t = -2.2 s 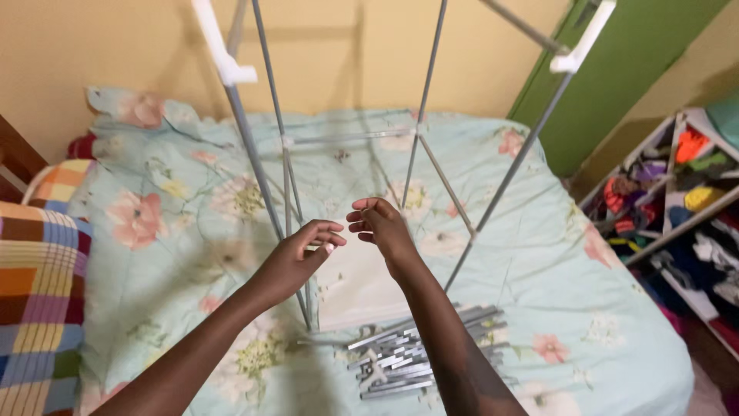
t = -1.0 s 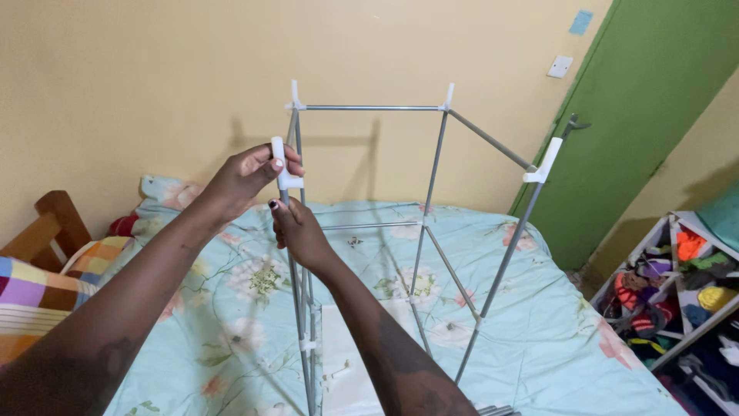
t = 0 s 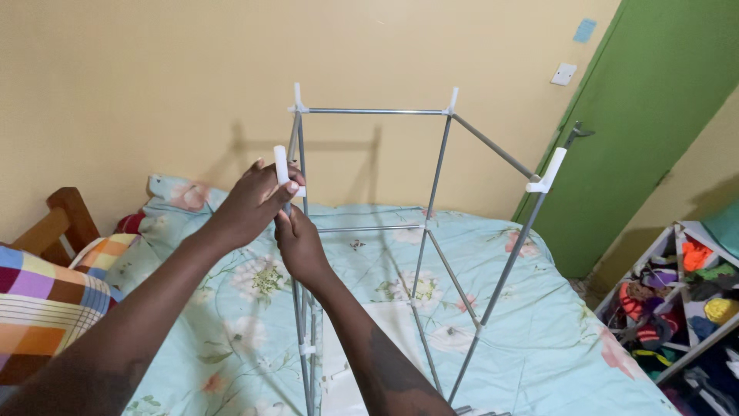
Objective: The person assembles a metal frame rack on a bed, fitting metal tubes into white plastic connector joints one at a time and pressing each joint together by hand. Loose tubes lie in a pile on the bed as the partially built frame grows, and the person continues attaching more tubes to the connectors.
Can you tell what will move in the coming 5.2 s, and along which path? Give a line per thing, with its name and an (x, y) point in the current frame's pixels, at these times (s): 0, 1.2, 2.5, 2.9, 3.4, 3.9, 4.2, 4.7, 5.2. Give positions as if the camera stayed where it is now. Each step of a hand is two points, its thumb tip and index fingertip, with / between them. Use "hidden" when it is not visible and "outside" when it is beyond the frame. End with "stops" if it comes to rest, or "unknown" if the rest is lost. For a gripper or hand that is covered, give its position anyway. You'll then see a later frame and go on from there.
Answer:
white plastic connector: (284, 171) (302, 169) (290, 162) (323, 169) (318, 171) (319, 172) (314, 174) (314, 174) (322, 161)
metal tube rack frame: (387, 252) (390, 246) (383, 243) (393, 245) (399, 241) (402, 240) (404, 241) stops
left hand: (290, 175)/(295, 184) (285, 194)/(298, 202) (303, 196)/(307, 199) (322, 198)/(332, 210) (338, 210)/(323, 217) (341, 207)/(329, 211) (337, 212)/(327, 216) (334, 209)/(324, 214) (345, 199)/(338, 206)
right hand: (278, 211)/(278, 226) (293, 233)/(303, 222) (280, 170)/(288, 172) (300, 182)/(311, 188) (339, 154)/(296, 191) (321, 138)/(309, 187) (325, 126)/(312, 179) (308, 137)/(308, 189) (300, 184)/(327, 202)

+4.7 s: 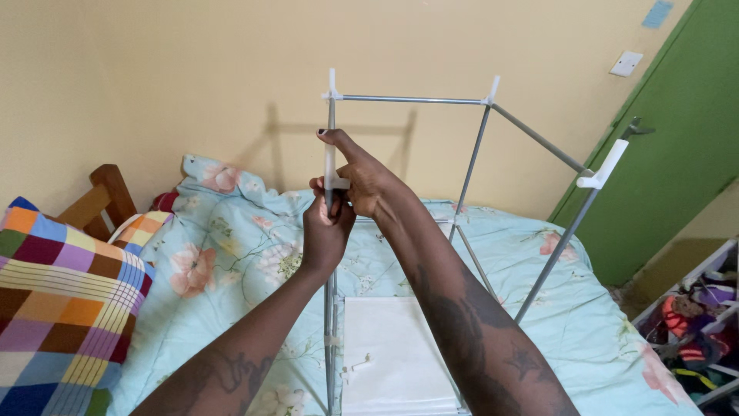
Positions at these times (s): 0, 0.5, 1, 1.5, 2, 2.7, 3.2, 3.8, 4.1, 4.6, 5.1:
white plastic connector: (331, 170) (340, 157) (333, 145) (350, 149) (313, 154) (322, 157) stops
white plastic connector: (607, 168) (607, 168) (607, 168) (607, 168) (607, 168) (607, 168) (607, 168) (620, 181) (619, 181) (585, 182) (570, 163)
gray metal tube: (537, 138) (537, 138) (537, 138) (537, 138) (537, 138) (537, 138) (537, 138) (537, 138) (537, 138) (594, 146) (589, 135)
metal tube rack frame: (421, 244) (426, 244) (419, 239) (417, 238) (404, 239) (424, 245) (448, 245) (455, 245) (461, 239) (461, 241) (470, 239)
left hand: (349, 207)/(339, 212) (361, 198)/(354, 204) (357, 193)/(345, 198) (363, 193)/(356, 201) (338, 191)/(335, 194) (330, 179)/(304, 160) (595, 168)/(598, 128) (600, 173)/(602, 175) (615, 173)/(615, 177) (552, 130)/(541, 150) (558, 154)/(560, 163)
right hand: (325, 133)/(324, 185) (315, 181)/(342, 200) (319, 159)/(340, 148) (336, 160)/(342, 150) (317, 180)/(325, 143) (573, 203)/(607, 186) (554, 201)/(550, 209) (562, 214)/(559, 220) (570, 213)/(565, 220) (571, 216)/(560, 214) (577, 172)/(569, 156)

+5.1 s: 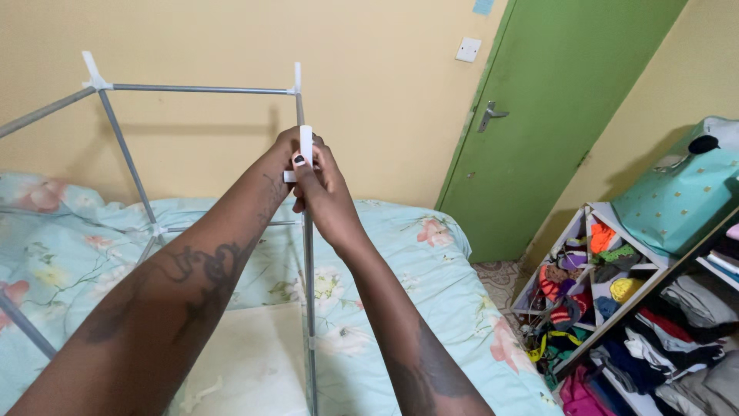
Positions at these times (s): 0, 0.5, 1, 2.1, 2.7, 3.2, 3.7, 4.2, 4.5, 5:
white plastic connector: (305, 154) (277, 178) (314, 170) (294, 177) (288, 169) (281, 164) (278, 175) (275, 169) (268, 171) (253, 176)
gray metal tube: (301, 120) (281, 117) (304, 121) (283, 130) stops
metal tube rack frame: (217, 254) (198, 246) (212, 245) (190, 268) (195, 265) (190, 262) (187, 262) stops
left hand: (329, 142)/(330, 153) (302, 100)/(292, 101) (311, 108)/(322, 133) (274, 205)/(289, 184) (313, 201)/(276, 191) (302, 194)/(284, 186) (275, 211)/(301, 174) (298, 198)/(261, 178) (285, 201)/(293, 176) (250, 198)/(278, 190)
right hand: (298, 165)/(296, 146) (264, 194)/(264, 190) (307, 192)/(314, 176) (298, 210)/(288, 222) (294, 207)/(284, 219) (286, 206)/(277, 218) (280, 212)/(274, 227) (275, 214)/(269, 227) (269, 213)/(263, 227) (256, 219)/(251, 230)

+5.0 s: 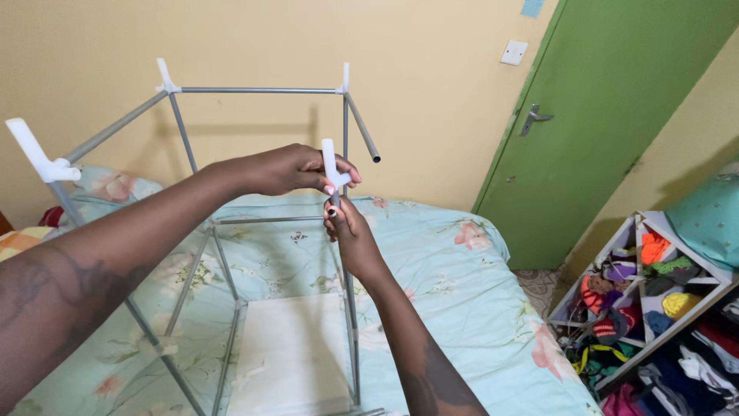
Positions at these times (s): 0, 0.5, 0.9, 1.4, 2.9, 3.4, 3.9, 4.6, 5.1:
white plastic connector: (331, 166) (333, 164) (339, 164) (344, 173) hidden hidden hidden (341, 154) (338, 164)
left hand: (332, 186)/(354, 180) (341, 189)/(328, 180) (342, 171)/(317, 186) (340, 200)/(358, 140) (344, 189)/(354, 168) (320, 187)/(333, 176) (313, 199)/(292, 180) (354, 187)/(350, 143) (356, 173)/(339, 154)
right hand: (331, 206)/(325, 217) (335, 205)/(329, 216) (336, 204)/(330, 216) (346, 197)/(337, 209) (333, 201)/(327, 213) (339, 198)/(331, 211) (321, 204)/(313, 213) (342, 196)/(332, 204) (333, 199)/(326, 209)

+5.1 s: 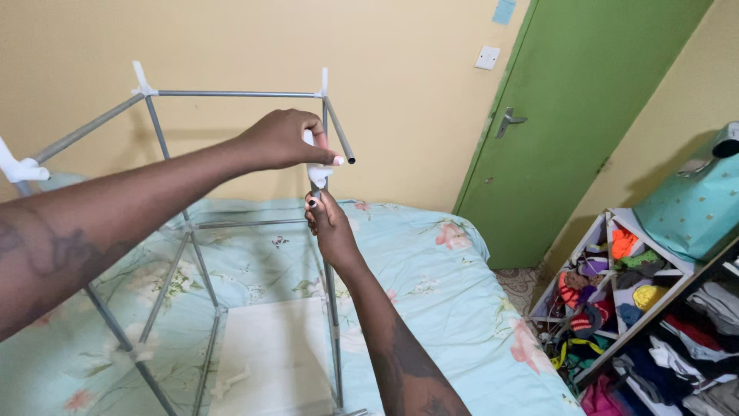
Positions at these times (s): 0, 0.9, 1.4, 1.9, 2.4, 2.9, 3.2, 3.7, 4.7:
white plastic connector: (315, 163) (312, 155) (329, 155) (334, 159) (331, 157) (345, 157) (338, 159) (337, 156) (312, 149)
left hand: (332, 171)/(317, 154) (334, 173)/(301, 154) (333, 173)/(307, 179) (325, 192)/(345, 163) (330, 183)/(322, 166) (348, 196)/(356, 169) (328, 192)/(351, 164) (348, 184)/(338, 169) (328, 172)/(316, 170)
right hand: (312, 198)/(305, 208) (315, 200)/(309, 212) (328, 195)/(320, 210) (333, 198)/(322, 205) (330, 196)/(320, 205) (340, 195)/(331, 202) (335, 196)/(323, 194) (335, 198)/(327, 206) (312, 200)/(306, 211)

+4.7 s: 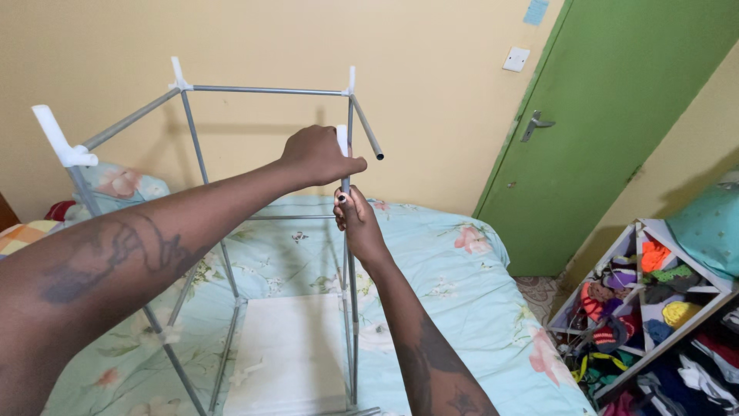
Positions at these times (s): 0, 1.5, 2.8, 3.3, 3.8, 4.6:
white plastic connector: (343, 144) (358, 152) (355, 154) (349, 148) (350, 152) (362, 151)
left hand: (358, 167)/(345, 165) (372, 182)/(340, 179) (369, 181)/(359, 157) (363, 165)/(354, 148) (352, 177)/(355, 161) (369, 185)/(359, 157)
right hand: (341, 194)/(335, 205) (357, 195)/(346, 200) (353, 195)/(342, 199) (349, 197)/(339, 201) (348, 195)/(340, 204) (356, 194)/(345, 197)

